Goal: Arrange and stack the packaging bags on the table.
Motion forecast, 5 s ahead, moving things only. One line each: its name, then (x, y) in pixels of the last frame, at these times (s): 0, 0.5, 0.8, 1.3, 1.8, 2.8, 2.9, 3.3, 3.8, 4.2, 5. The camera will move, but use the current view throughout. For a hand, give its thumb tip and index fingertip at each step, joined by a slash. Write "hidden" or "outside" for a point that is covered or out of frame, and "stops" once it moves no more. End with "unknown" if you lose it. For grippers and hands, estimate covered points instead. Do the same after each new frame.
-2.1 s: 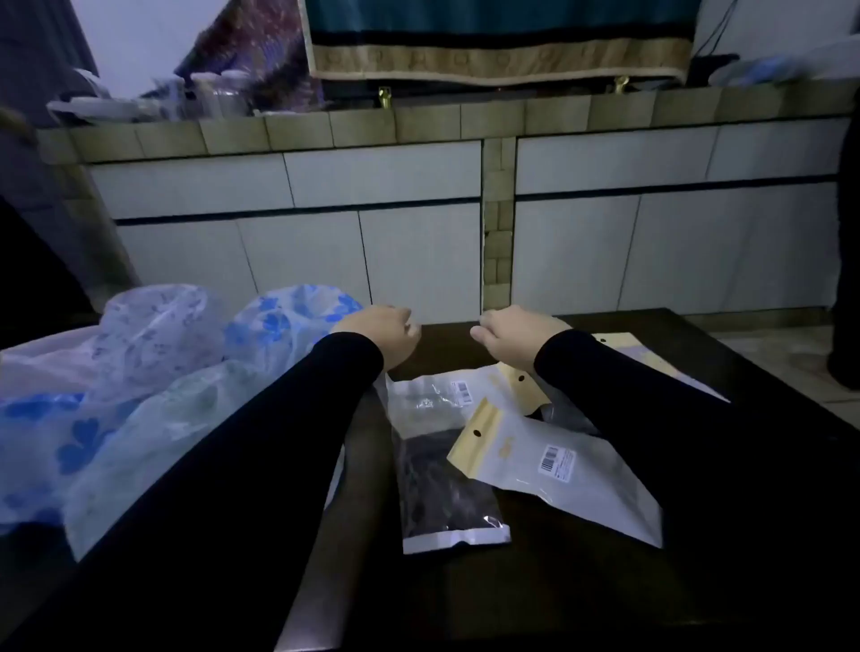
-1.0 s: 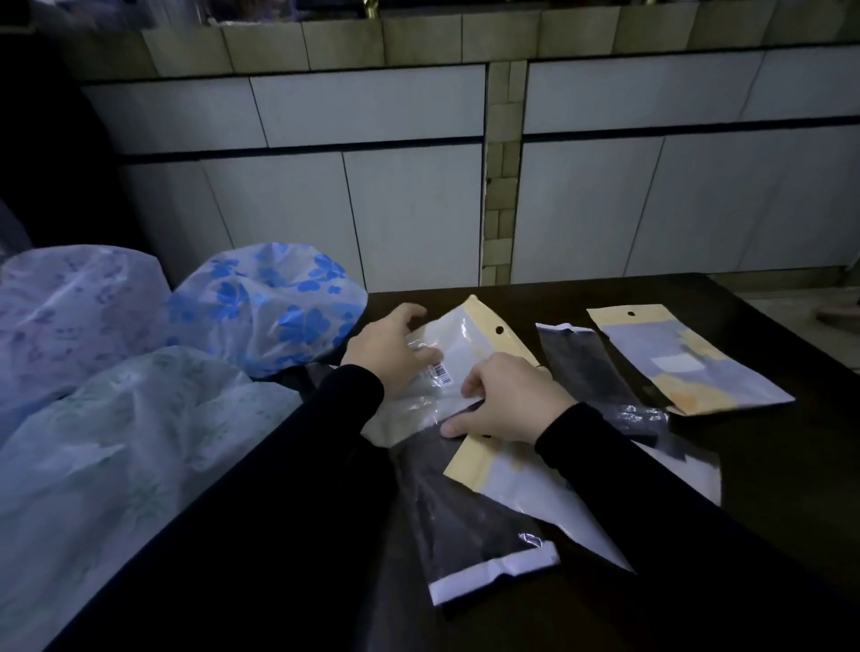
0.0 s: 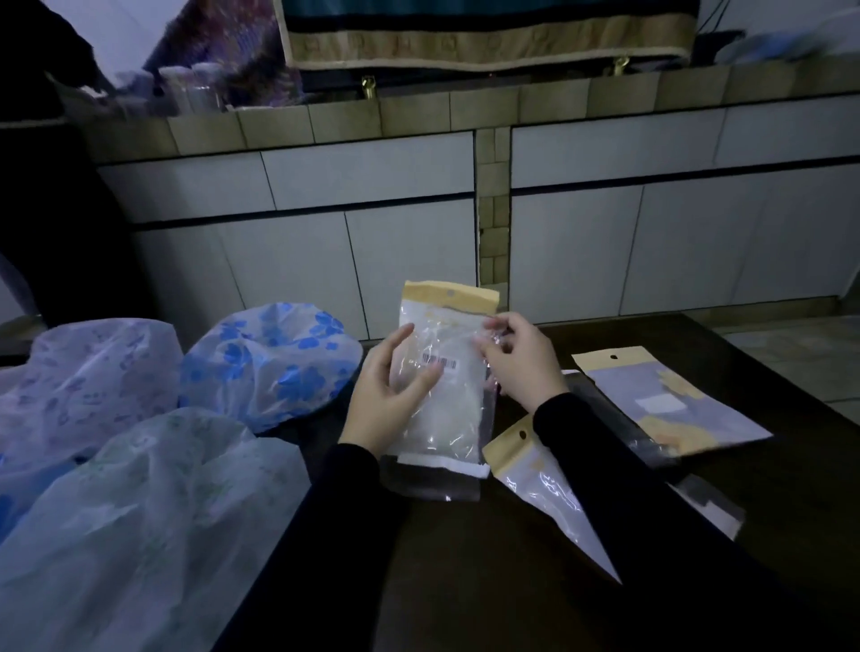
white packaging bag with yellow header: (445, 366) (440, 374) (440, 382) (425, 380) (425, 356) (422, 360) (416, 360) (464, 325) (507, 334) (495, 335) hidden
clear plastic sleeve with white strip: (446, 401) (438, 411) (438, 424) (423, 427) hidden hidden hidden hidden hidden hidden hidden
white packaging bag with yellow header: (551, 492) (551, 492) (589, 499) (540, 481) (486, 411) (467, 412) (466, 411) (497, 414) (542, 418) (532, 417) (497, 474)
narrow clear plastic sleeve: (618, 419) (618, 419) (618, 419) (618, 419) (618, 419) (560, 394) (557, 360) (481, 392) (528, 387) (518, 390) hidden
lavender and yellow packaging bag: (665, 401) (665, 401) (665, 401) (665, 401) (665, 401) (665, 401) (665, 401) (665, 401) (690, 392) (636, 374) (484, 367)
left hand: (442, 365)/(414, 325) (432, 377)/(415, 335) (430, 384)/(410, 338) (416, 391)/(396, 344) (433, 383)/(418, 346) (444, 394)/(411, 349) (442, 393)/(409, 349) (486, 396)/(448, 345) (498, 397)/(479, 344) (487, 400)/(465, 350) (430, 388)/(431, 348)
right hand: (477, 334)/(483, 326) (513, 428)/(539, 401) (534, 472)/(569, 450) (501, 431)/(524, 382) (487, 363)/(505, 337) (549, 382)/(561, 339) (540, 346)/(564, 295) (466, 385)/(486, 347) (637, 380)/(655, 362) (601, 374)/(610, 373) (523, 361)/(523, 392)

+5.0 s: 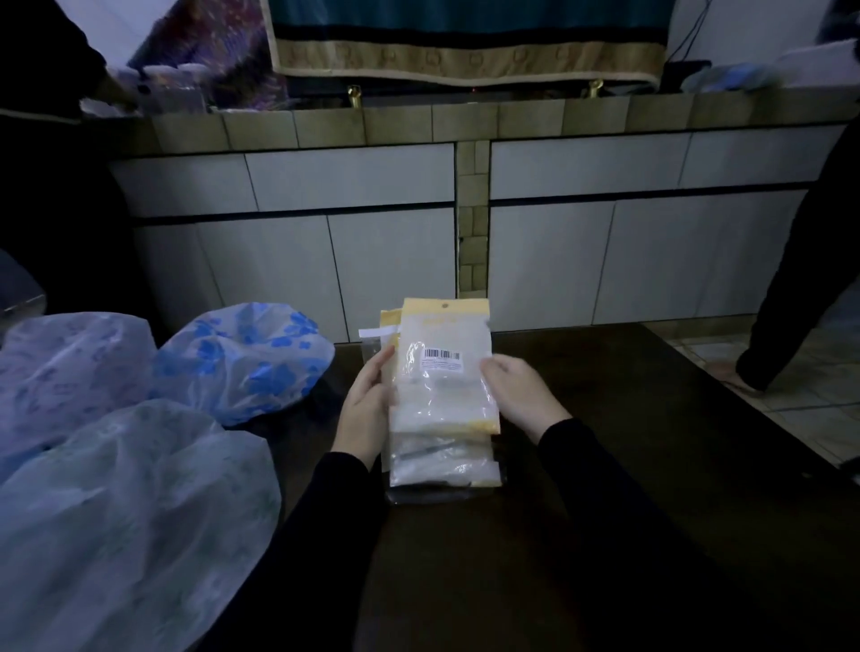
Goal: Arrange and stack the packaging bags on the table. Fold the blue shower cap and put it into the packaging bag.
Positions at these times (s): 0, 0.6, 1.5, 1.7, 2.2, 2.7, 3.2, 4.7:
white packaging bag with yellow header: (445, 461) (450, 469) (469, 479) (507, 475) hidden hidden hidden hidden
lavender and yellow packaging bag: (445, 367) (442, 374) (452, 385) (488, 393) (611, 401) (628, 399) (654, 396) (632, 390)
blue floral shower cap: (243, 362) (243, 362) (243, 362) (243, 362) (243, 362) (243, 362) (243, 362) (319, 345)
left hand: (395, 386)/(397, 349) (428, 398)/(409, 347) (414, 373)/(398, 342) (440, 411)/(418, 381) (500, 432)/(475, 404) (499, 432)/(477, 409) (499, 433)/(478, 410) (304, 332)/(284, 309)
right hand: (481, 362)/(481, 391) (457, 381)/(473, 340) (473, 401)/(486, 346) (510, 404)/(521, 356) (643, 422)/(641, 378) (601, 378)/(609, 384) (625, 439)/(624, 406) (347, 322)/(350, 321)

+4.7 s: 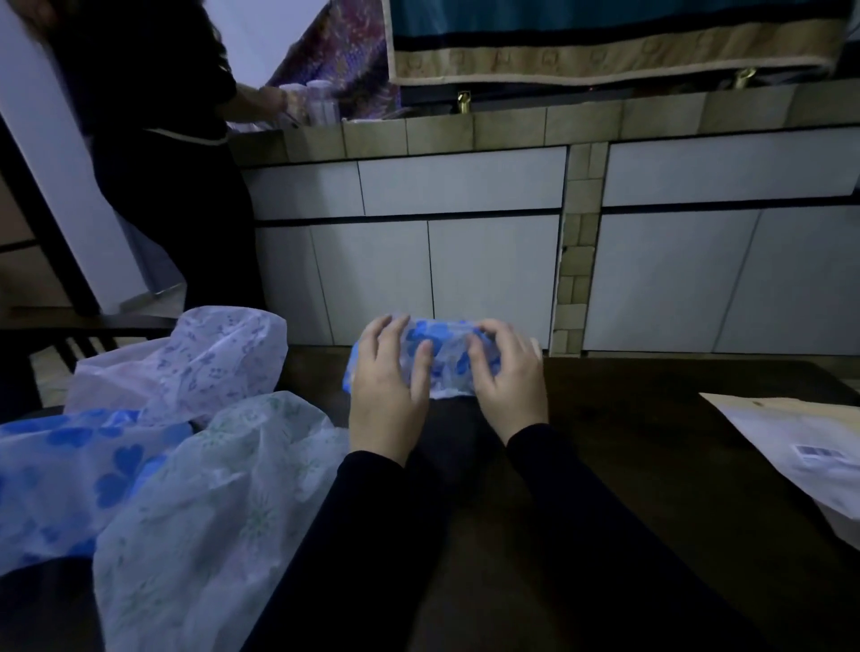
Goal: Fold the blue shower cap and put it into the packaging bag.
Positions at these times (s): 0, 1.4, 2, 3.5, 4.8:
blue floral shower cap: (437, 356) (554, 489) (564, 486) (569, 489) (548, 451)
left hand: (431, 343)/(410, 318) (478, 420)/(494, 415) (555, 484)/(496, 424) (544, 500)/(500, 435) (549, 565)/(532, 481)
right hand: (474, 337)/(473, 335) (608, 391)/(628, 377) (579, 483)/(600, 432) (573, 505)/(607, 444) (620, 515)/(612, 511)

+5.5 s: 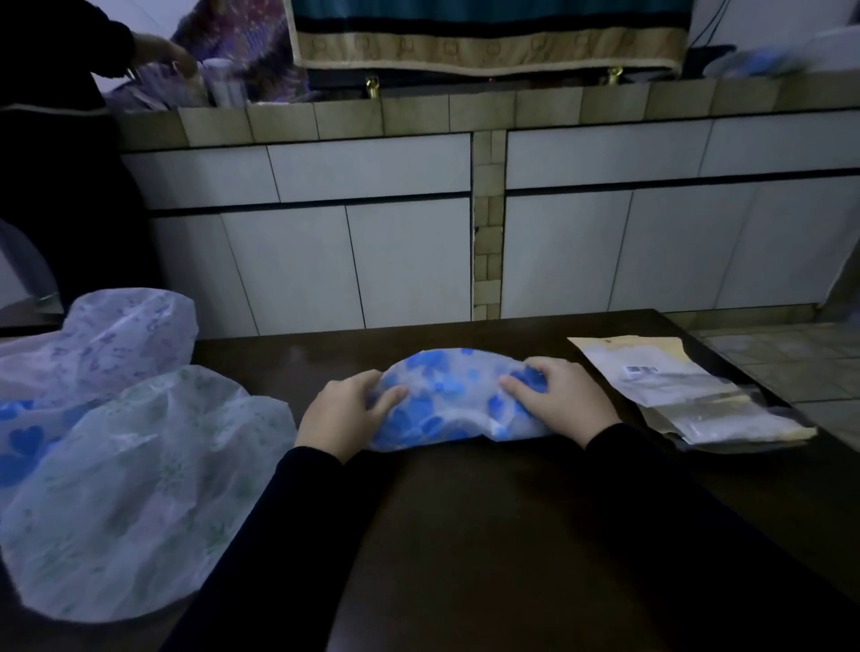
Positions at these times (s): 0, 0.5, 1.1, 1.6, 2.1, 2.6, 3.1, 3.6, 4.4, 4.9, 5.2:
blue floral shower cap: (454, 398) (469, 390) (449, 399) (452, 403) (444, 407) (446, 417) (437, 411) (426, 411) (439, 417) (429, 411) (426, 410)
left hand: (406, 386)/(387, 398) (430, 395)/(417, 356) (410, 377)/(396, 374) (417, 366)/(410, 348) (431, 404)/(408, 360) (405, 380)/(402, 379) (392, 378)/(391, 365) (423, 429)/(421, 405) (382, 389)/(395, 382) (437, 428)/(401, 377) (468, 422)/(432, 372)
right hand: (501, 375)/(516, 364) (462, 399)/(466, 373) (487, 369)/(494, 368) (456, 380)/(460, 383) (454, 399)/(465, 360) (472, 376)/(471, 364) (443, 389)/(453, 384) (441, 404)/(431, 374) (424, 400)/(419, 375) (409, 399)/(398, 377) (426, 387)/(410, 370)

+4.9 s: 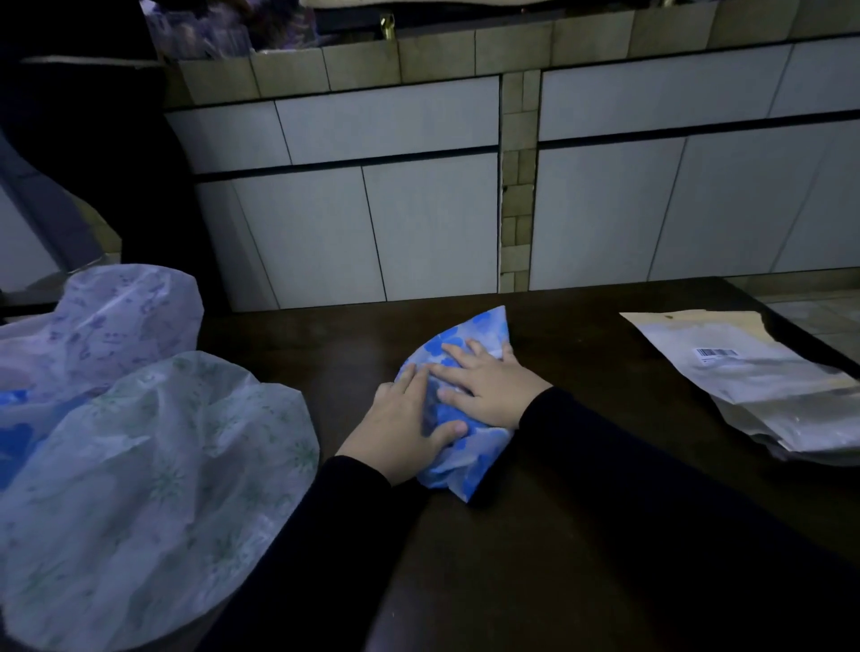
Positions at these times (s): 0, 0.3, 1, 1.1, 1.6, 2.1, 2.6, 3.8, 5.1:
blue floral shower cap: (460, 401) (456, 399) (463, 411) (460, 412) (459, 420) (460, 418) (454, 422) (442, 399) (444, 389)
left hand: (470, 423)/(427, 361) (508, 417)/(463, 356) (515, 451)/(449, 363) (515, 464)/(448, 367) (513, 495)/(456, 386) (441, 425)/(444, 404) (452, 477)/(459, 467) (433, 438)/(438, 432) (424, 423)/(408, 446)
right hand: (436, 386)/(423, 359) (456, 372)/(436, 351) (441, 363)/(433, 341) (441, 373)/(440, 337) (436, 383)/(449, 337) (488, 475)/(490, 473) (501, 528)/(485, 494) (497, 418)/(501, 398) (487, 408)/(509, 431)

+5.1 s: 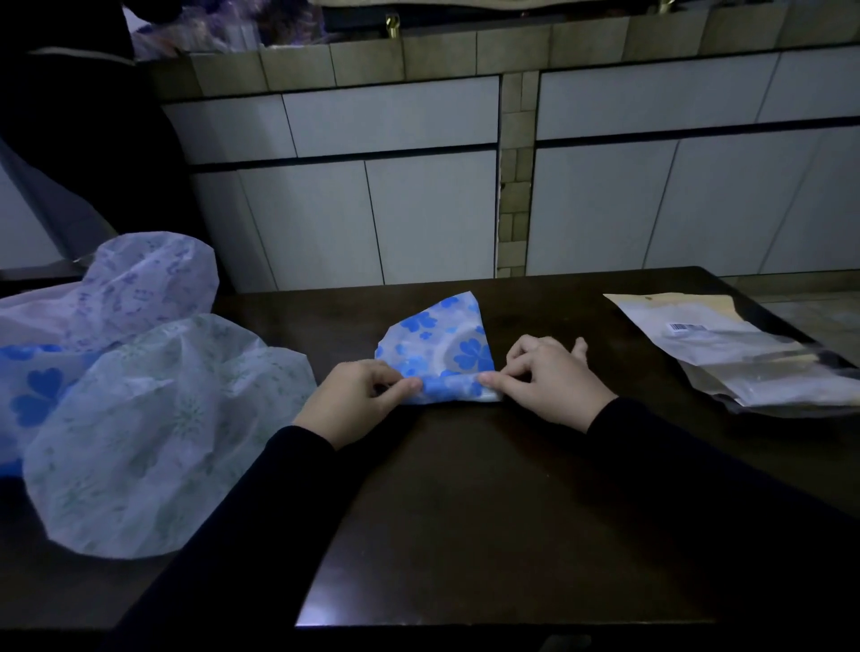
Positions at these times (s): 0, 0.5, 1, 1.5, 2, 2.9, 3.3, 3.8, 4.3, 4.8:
left hand: (419, 383)/(405, 403) (431, 394)/(433, 383) (428, 403)/(429, 389) (420, 387)/(417, 381) (431, 386)/(430, 381) (428, 381)/(421, 367) (430, 383)/(438, 368) (429, 401)/(437, 370) (418, 379)/(410, 385) (410, 371)/(431, 370)
right hand: (477, 370)/(497, 391) (475, 378)/(474, 379) (476, 394)/(473, 383) (479, 379)/(477, 376) (478, 375)/(463, 370) (481, 369)/(485, 366) (480, 375)/(464, 365) (475, 385)/(469, 367) (479, 365)/(483, 380) (481, 362)/(461, 356)

